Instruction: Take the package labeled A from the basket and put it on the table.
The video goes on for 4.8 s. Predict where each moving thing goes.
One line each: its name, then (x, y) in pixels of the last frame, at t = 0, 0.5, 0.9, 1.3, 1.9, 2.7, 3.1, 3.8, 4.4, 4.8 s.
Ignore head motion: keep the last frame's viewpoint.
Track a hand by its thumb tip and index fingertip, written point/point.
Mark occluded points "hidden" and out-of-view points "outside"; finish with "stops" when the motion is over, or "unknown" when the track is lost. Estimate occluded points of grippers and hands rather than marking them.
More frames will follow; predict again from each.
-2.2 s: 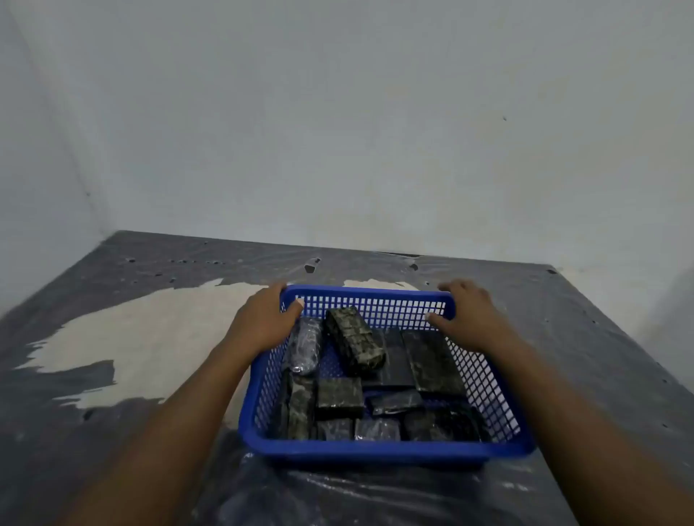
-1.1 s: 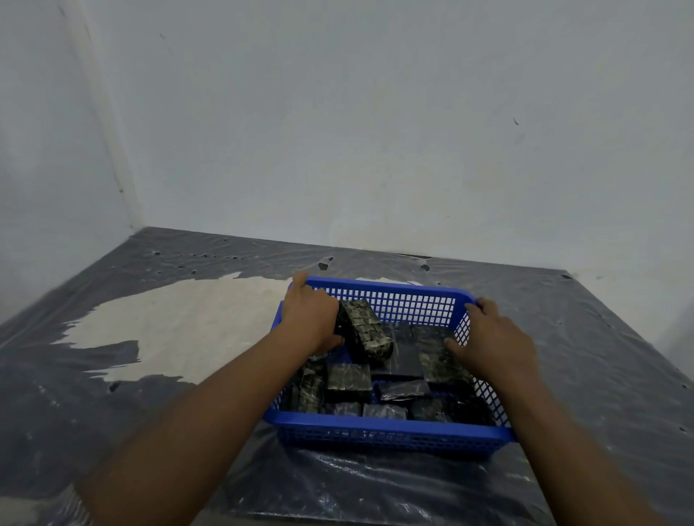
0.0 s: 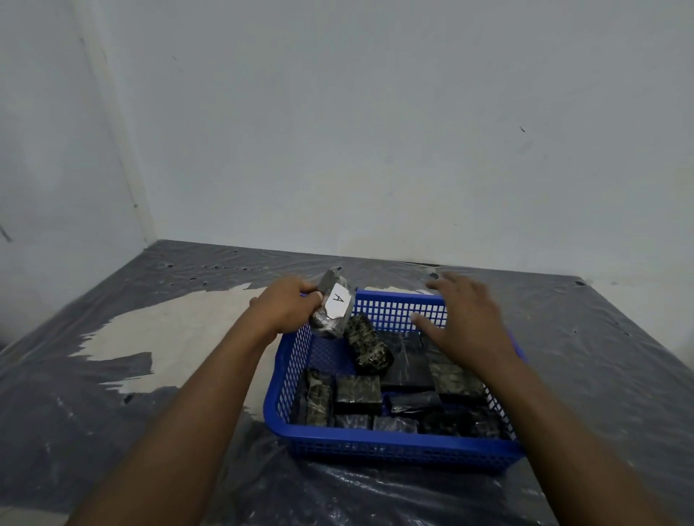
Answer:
silvery rounded package labeled A: (334, 305) (339, 317) (341, 312) (324, 336) (325, 347) stops
long camouflage block labeled A: (368, 345) (368, 345) (368, 345) (368, 345) (368, 345) (373, 317) (371, 336) (227, 351) (222, 357) (222, 357)
flat dark gray package labeled A: (408, 362) (408, 362) (408, 362) (408, 362) (408, 362) (408, 362) (408, 362) (408, 362) (408, 362) (390, 352)
left hand: (320, 291)/(328, 294) (333, 295)/(334, 296) (302, 292)/(302, 290) (293, 306)/(300, 313) (295, 306)/(299, 306) (315, 309)/(308, 282) (351, 353)/(368, 300) (239, 365)/(223, 334) (313, 303)/(305, 295) (315, 324)/(300, 296)
right hand: (409, 316)/(428, 282) (340, 333)/(321, 279) (327, 302)/(338, 274) (322, 314)/(331, 301) (323, 333)/(336, 322) (400, 301)/(405, 307) (400, 301)/(378, 327) (309, 436)/(336, 429) (331, 381)/(345, 396) (365, 364)/(400, 350)

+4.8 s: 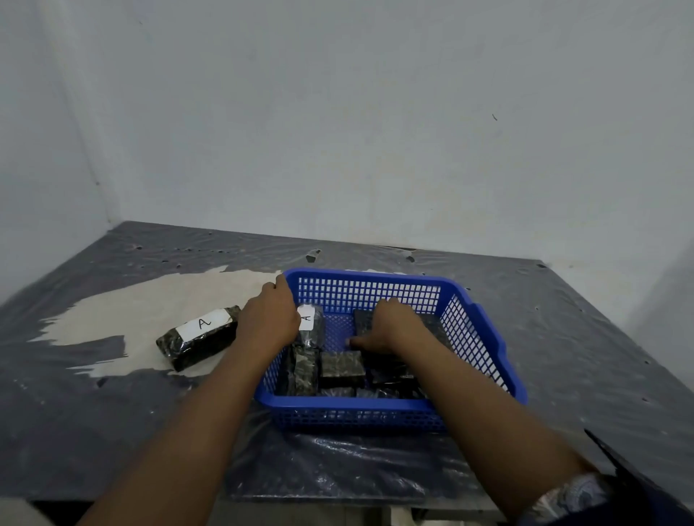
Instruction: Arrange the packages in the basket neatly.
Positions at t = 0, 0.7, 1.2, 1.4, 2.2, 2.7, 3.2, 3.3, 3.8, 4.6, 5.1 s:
flat dark gray package labeled A: (371, 329) (410, 307) (411, 316) (411, 282) (393, 317) (402, 332) (402, 336) (406, 337) (419, 338) stops
flat camouflage package labeled A: (436, 331) (436, 331) (436, 331) (436, 331) (436, 331) (436, 331) (436, 331) (436, 331) (435, 342) (435, 306) (457, 291)
left hand: (298, 303)/(282, 276) (328, 287)/(314, 263) (393, 288)/(385, 300) (381, 269)/(377, 282) (374, 321)/(363, 328) (379, 334)/(359, 342) (378, 344)/(356, 326) (382, 338)/(359, 325) (292, 321)/(278, 296) (377, 313)/(364, 264) (445, 307)/(437, 299)
right hand: (347, 341)/(380, 328) (429, 299)/(427, 322) (418, 282)/(407, 279) (439, 286)/(424, 290) (449, 307)/(455, 294) (446, 325)/(455, 301) (445, 330)/(454, 305) (447, 332)/(456, 305) (440, 349)/(437, 331) (444, 296)/(435, 287) (494, 261)/(476, 257)

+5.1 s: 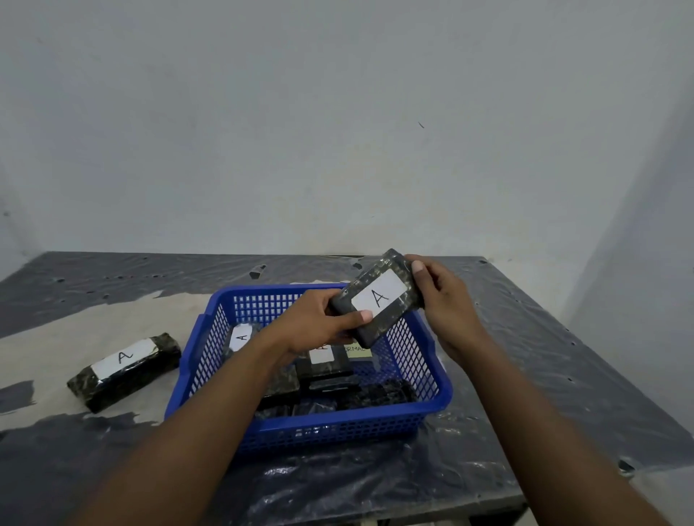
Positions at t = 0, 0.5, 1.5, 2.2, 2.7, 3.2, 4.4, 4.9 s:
flat camouflage package labeled A: (377, 297) (355, 309) (373, 342) (362, 334) stops
black oblong package labeled A: (376, 395) (376, 395) (376, 395) (381, 392) (383, 377) (383, 340) (374, 398) (373, 400)
left hand: (370, 313)/(366, 306) (347, 296)/(345, 300) (373, 333)/(342, 330) (380, 406)/(396, 381) (387, 376)/(398, 359) (367, 311)/(376, 343) (223, 330)/(205, 313) (224, 326)/(205, 310)
right hand: (415, 264)/(400, 261) (400, 289)/(402, 272) (406, 322)/(409, 297) (410, 324)/(410, 298) (408, 322)/(408, 299) (432, 292)/(419, 293) (384, 403)/(369, 389) (337, 368)/(332, 363)

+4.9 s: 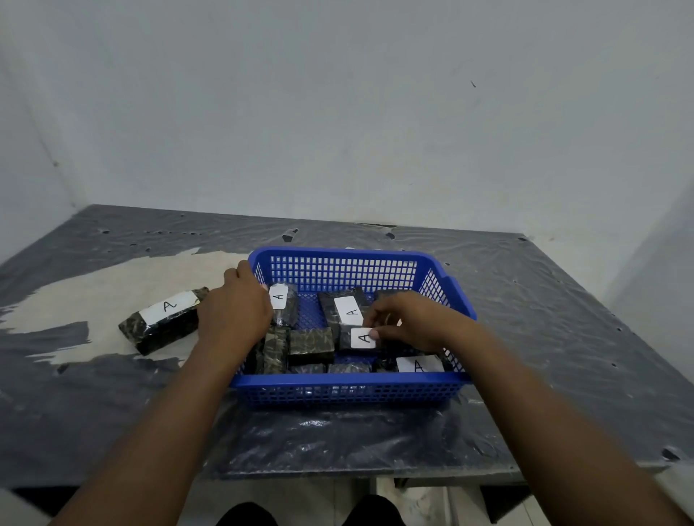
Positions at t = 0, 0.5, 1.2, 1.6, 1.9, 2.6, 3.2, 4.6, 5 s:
small gray package labeled B: (349, 369) (349, 369) (349, 369) (349, 369) (349, 369) (347, 365) (362, 325) (362, 363) (356, 370)
left hand: (263, 284)/(244, 267) (263, 284)/(243, 268) (265, 284)/(243, 265) (265, 283)/(244, 265) (265, 283)/(243, 266) (274, 283)/(254, 251) (353, 327)/(362, 319) (351, 371)/(366, 344) (349, 368)/(359, 359)
right hand: (372, 333)/(367, 328) (372, 334)/(364, 333) (357, 312)/(350, 300) (348, 325)/(338, 302) (347, 312)/(340, 293) (356, 372)/(343, 353) (362, 348)/(366, 306) (422, 324)/(439, 291) (422, 330)/(440, 296)

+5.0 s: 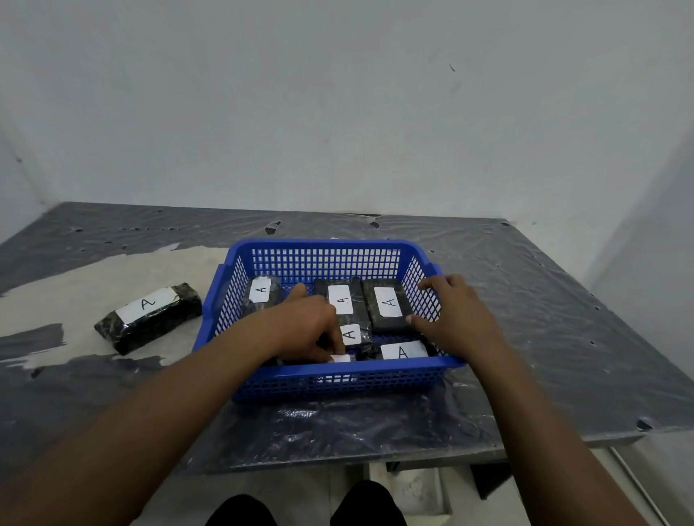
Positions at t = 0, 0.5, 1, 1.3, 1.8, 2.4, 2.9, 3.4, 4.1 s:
camouflage block labeled D: hidden (302, 332) (299, 325) (288, 285) (285, 294) (286, 300) (283, 335) (268, 336) (268, 336)
left hand: (334, 358)/(345, 348) (313, 341)/(312, 311) (313, 337)/(304, 313) (287, 300)/(288, 269) (273, 301)/(286, 273) (242, 252)/(244, 242) (228, 276)/(223, 263) (228, 275)/(224, 262) (227, 272)/(219, 256)
right hand: (406, 316)/(423, 282) (417, 305)/(435, 264) (424, 316)/(442, 265) (423, 316)/(442, 266) (374, 282)/(387, 240) (297, 316)/(292, 278) (290, 347)/(290, 321) (288, 353)/(272, 349) (292, 359)/(285, 354)

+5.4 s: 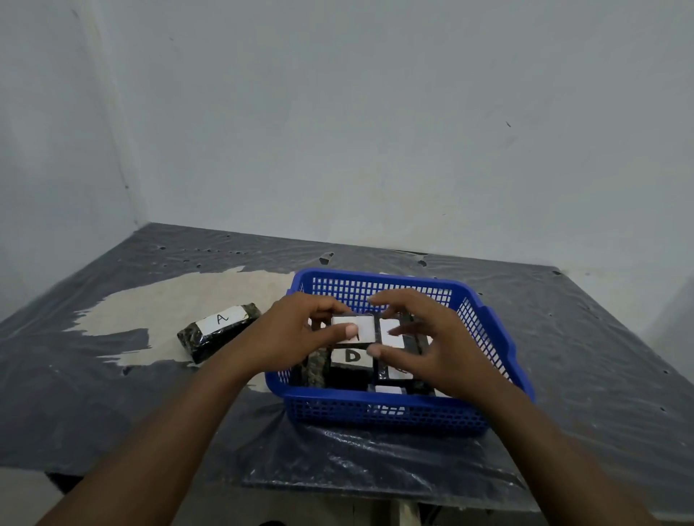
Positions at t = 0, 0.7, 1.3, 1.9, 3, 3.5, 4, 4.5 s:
small gray package labeled A: (354, 330) (348, 384) stops
camouflage package with yellowish A label: (314, 369) (314, 369) (315, 365) (313, 353) (340, 297) (330, 316) (309, 359) (310, 366)
left hand: (355, 327)/(357, 310) (297, 304)/(296, 300) (297, 299)/(294, 306) (294, 297)/(282, 291) (319, 292)/(311, 281) (320, 268)/(323, 263) (289, 288)/(295, 286) (289, 288)/(298, 291)
right hand: (374, 342)/(371, 302) (357, 388)/(351, 378) (309, 358)/(318, 329) (326, 344)/(316, 322) (372, 289)/(367, 298) (343, 297)/(338, 272) (306, 345)/(319, 325) (308, 352)/(319, 331)

